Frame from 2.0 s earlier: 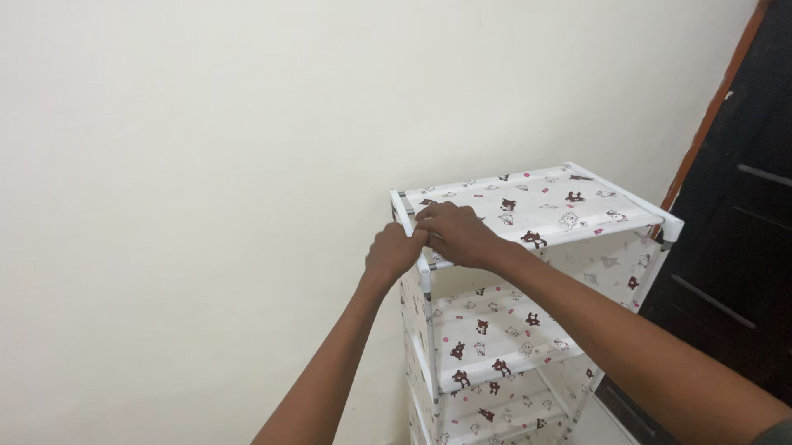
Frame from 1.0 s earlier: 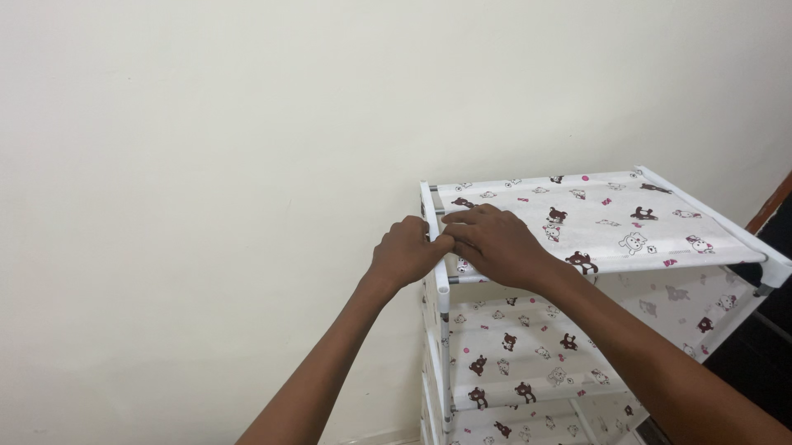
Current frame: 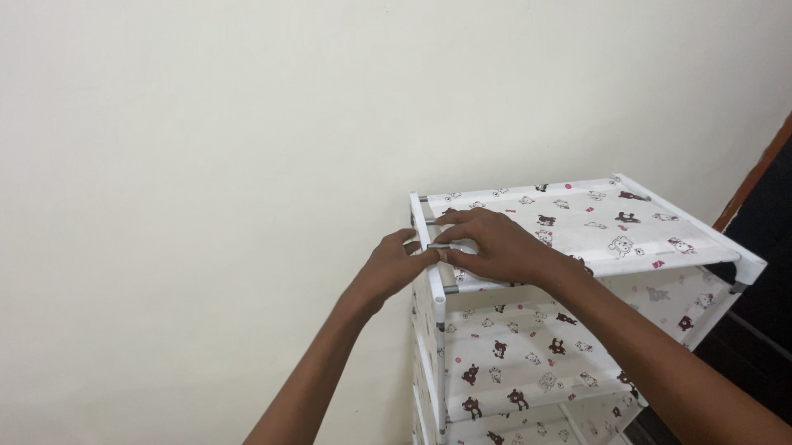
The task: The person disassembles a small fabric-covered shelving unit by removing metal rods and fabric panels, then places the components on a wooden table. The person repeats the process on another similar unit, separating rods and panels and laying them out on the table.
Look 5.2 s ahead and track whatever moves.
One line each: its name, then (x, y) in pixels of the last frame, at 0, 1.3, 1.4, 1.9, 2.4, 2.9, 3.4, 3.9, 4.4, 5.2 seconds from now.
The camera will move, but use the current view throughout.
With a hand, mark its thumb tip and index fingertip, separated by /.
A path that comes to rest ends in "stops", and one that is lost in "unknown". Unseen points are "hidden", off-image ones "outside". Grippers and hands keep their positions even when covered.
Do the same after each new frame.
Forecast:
white bear-print fabric panel: (572, 230) (572, 230) (572, 230) (572, 230) (572, 230) (572, 230) (572, 230) (572, 230) (572, 230) (588, 276)
silver metal rod 1: hidden (548, 233) (549, 235) (536, 343) (536, 343) (530, 333) (536, 353) (699, 238) (555, 226) (572, 241)
left hand: (437, 254)/(414, 235) (411, 208)/(414, 233) (412, 212)/(406, 241) (404, 205)/(392, 184) (406, 204)/(394, 183) (412, 197)/(397, 183) (408, 200)/(394, 184) (406, 206)/(392, 190) (402, 206)/(390, 189) (418, 219)/(404, 212)
right hand: (444, 255)/(442, 246) (441, 233)/(440, 227) (438, 234)/(437, 229) (419, 214)/(421, 212) (495, 319)/(491, 329) (510, 332)/(509, 319) (524, 346)/(526, 346) (660, 251)/(660, 246) (544, 234)/(532, 217) (417, 221)/(409, 221)

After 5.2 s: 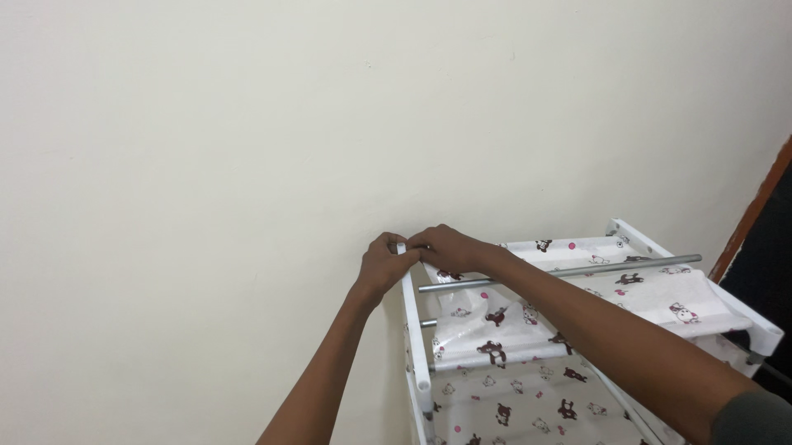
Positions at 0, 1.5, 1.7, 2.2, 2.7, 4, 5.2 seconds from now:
white bear-print fabric panel: (575, 307) (554, 313) (537, 316) (521, 318) (513, 315) (650, 319) (683, 330)
silver metal rod 1: (561, 273) (561, 273) (541, 279) (593, 222) (598, 234) (575, 258) (650, 291)
left hand: (420, 253)/(406, 247) (395, 253)/(395, 251) (395, 256)/(394, 253) (383, 262)/(386, 260) (385, 294)/(389, 276) (528, 272)/(530, 264) (603, 301)/(581, 311)
right hand: (419, 255)/(412, 256) (474, 284)/(473, 267) (528, 291)/(518, 282) (569, 233)/(558, 225) (566, 249)/(566, 246) (615, 264)/(628, 214) (695, 292)/(685, 293)

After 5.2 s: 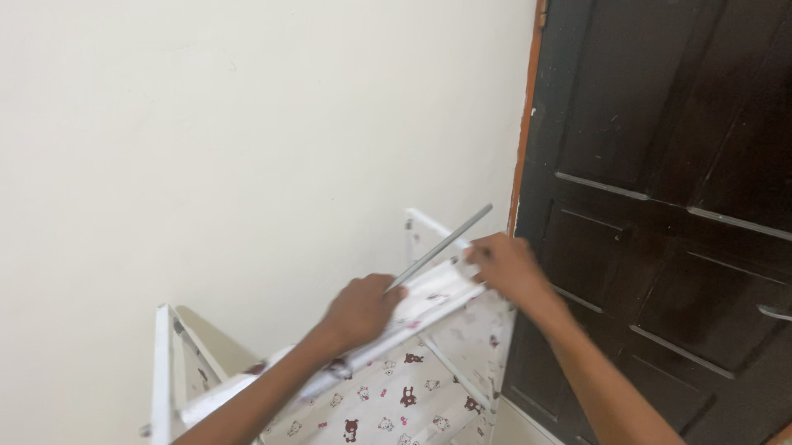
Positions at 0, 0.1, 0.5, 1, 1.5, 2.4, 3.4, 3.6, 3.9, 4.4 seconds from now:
white bear-print fabric panel: (377, 340) (392, 345) (382, 353) (376, 366) (380, 365) (358, 317) (433, 347) (445, 361) (458, 393) outside
silver metal rod 1: (390, 288) (394, 299) (395, 296) (419, 308) (420, 307) (371, 189) (384, 365) (391, 365) (400, 397) (462, 444)
silver metal rod 2: hidden hidden hidden hidden hidden (362, 233) (367, 353) (367, 355) (379, 386) (429, 407)
silver metal rod 3: hidden hidden hidden hidden hidden hidden (360, 363) (358, 369) (369, 400) (426, 431)
silver metal rod 4: hidden (405, 385) (407, 371) (402, 379) (400, 374) (402, 323) (478, 326) (503, 340) (527, 366) (609, 442)
left hand: (402, 287)/(394, 300) (400, 298)/(390, 312) (430, 315)/(400, 308) (428, 336)/(413, 321) (412, 325)/(400, 319) (388, 201)/(374, 225) (334, 296)/(379, 296) (348, 312)/(372, 314) (371, 358)/(385, 358) (460, 440)/(451, 432)
right hand: (472, 249)/(472, 250) (468, 252)/(470, 254) (479, 252)/(469, 255) (482, 265)/(474, 267) (490, 269)/(477, 272) (480, 270)/(485, 255) (459, 314)/(441, 311) (482, 328)/(467, 325) (522, 368)/(507, 348) outside/(607, 436)

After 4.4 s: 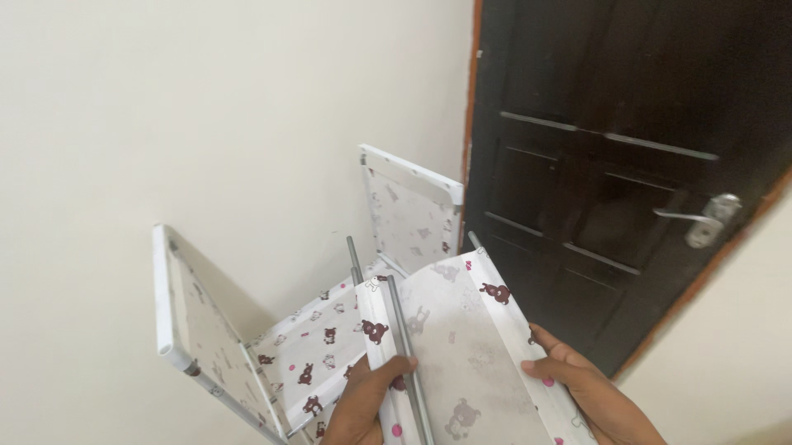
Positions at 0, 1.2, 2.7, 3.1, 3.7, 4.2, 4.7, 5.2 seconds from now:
white bear-print fabric panel: (468, 365) outside outside outside outside stops
silver metal rod 1: (411, 365) outside outside outside outside outside outside outside
silver metal rod 2: (380, 340) outside outside outside outside outside outside outside
silver metal rod 3: (379, 361) outside outside outside outside outside stops
silver metal rod 4: (530, 342) outside outside outside outside stops
left hand: (409, 362)/(402, 359) outside outside outside outside outside outside outside
right hand: (528, 360)/(531, 341) outside outside outside outside outside outside outside

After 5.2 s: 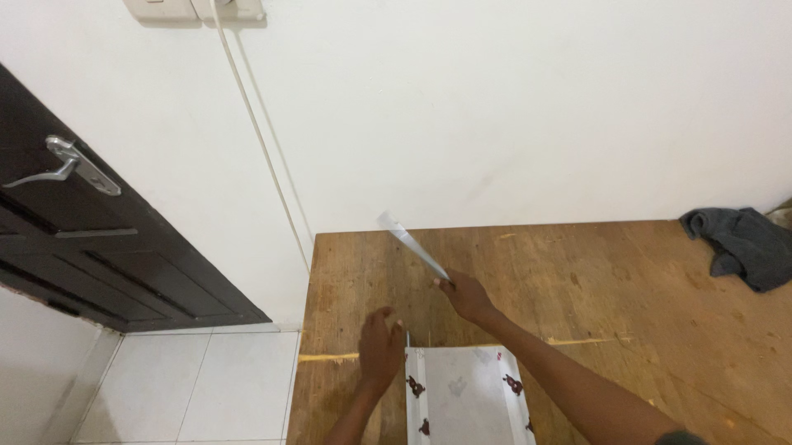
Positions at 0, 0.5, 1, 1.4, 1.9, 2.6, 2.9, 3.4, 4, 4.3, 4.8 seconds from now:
white bear-print fabric panel: (468, 402) (468, 402) (468, 402) (468, 402) (468, 402) (460, 368) (456, 351) (479, 300) (480, 394) (486, 372) (470, 358)
silver metal rod 1: (439, 271) (427, 245) (416, 233) stops
silver metal rod 2: (436, 272) (427, 243) (416, 230) stops
silver metal rod 3: (412, 396) (412, 396) (412, 396) (412, 396) (414, 396) (402, 362) (390, 343) (400, 290) (470, 338) (484, 337) outside
silver metal rod 4: (520, 398) (520, 398) (520, 398) (520, 398) (526, 391) (519, 360) (527, 346) (573, 295) (535, 367) (527, 356) outside
left hand: (397, 322)/(389, 312) (371, 251)/(372, 238) (370, 237)/(375, 230) (369, 238)/(370, 227) (408, 326)/(393, 326) (391, 302)/(388, 297) (375, 288)/(375, 279) (350, 305)/(356, 273) (634, 421)/(632, 314) outside/(482, 245) (506, 401)/(524, 367)
right hand: (439, 281)/(444, 284) (429, 257)/(423, 244) (425, 238)/(423, 224) (438, 252)/(426, 234) (481, 322)/(499, 316) (509, 301)/(519, 310) (557, 281)/(558, 285) (693, 294)/(693, 285) (634, 391)/(570, 371) (610, 377)/(551, 349) unknown

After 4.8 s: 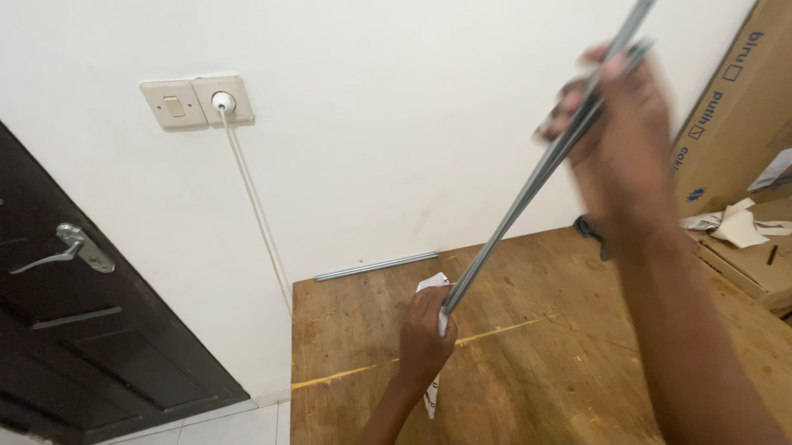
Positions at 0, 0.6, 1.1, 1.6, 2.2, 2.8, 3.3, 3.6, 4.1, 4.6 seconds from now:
white bear-print fabric panel: (433, 340) (462, 377) (413, 394) (413, 394) (413, 394) (413, 394) (441, 416) (464, 377) (518, 307) (533, 224)
silver metal rod 3: (544, 167) (476, 258) (430, 309) (385, 300) (378, 277) stops
silver metal rod 4: (544, 179) (490, 274) (437, 305) (388, 292) (381, 268) (389, 283) stops
left hand: (446, 319)/(449, 291) (366, 320)/(361, 314) (370, 307)/(382, 310) (343, 294)/(349, 298) (341, 270)/(346, 279) (381, 319)/(381, 307) (380, 367)/(383, 360) (392, 341)/(397, 336) (453, 274)/(453, 271) (491, 230)/(490, 226)
right hand: (610, 62)/(581, 69) (589, 201)/(580, 207) (502, 274)/(490, 276) (435, 275)/(433, 278) (425, 254)/(425, 262) (444, 306)/(441, 305) (503, 415)/(503, 402) (532, 363)/(535, 359) (591, 262)/(590, 260) (597, 207)/(596, 204)

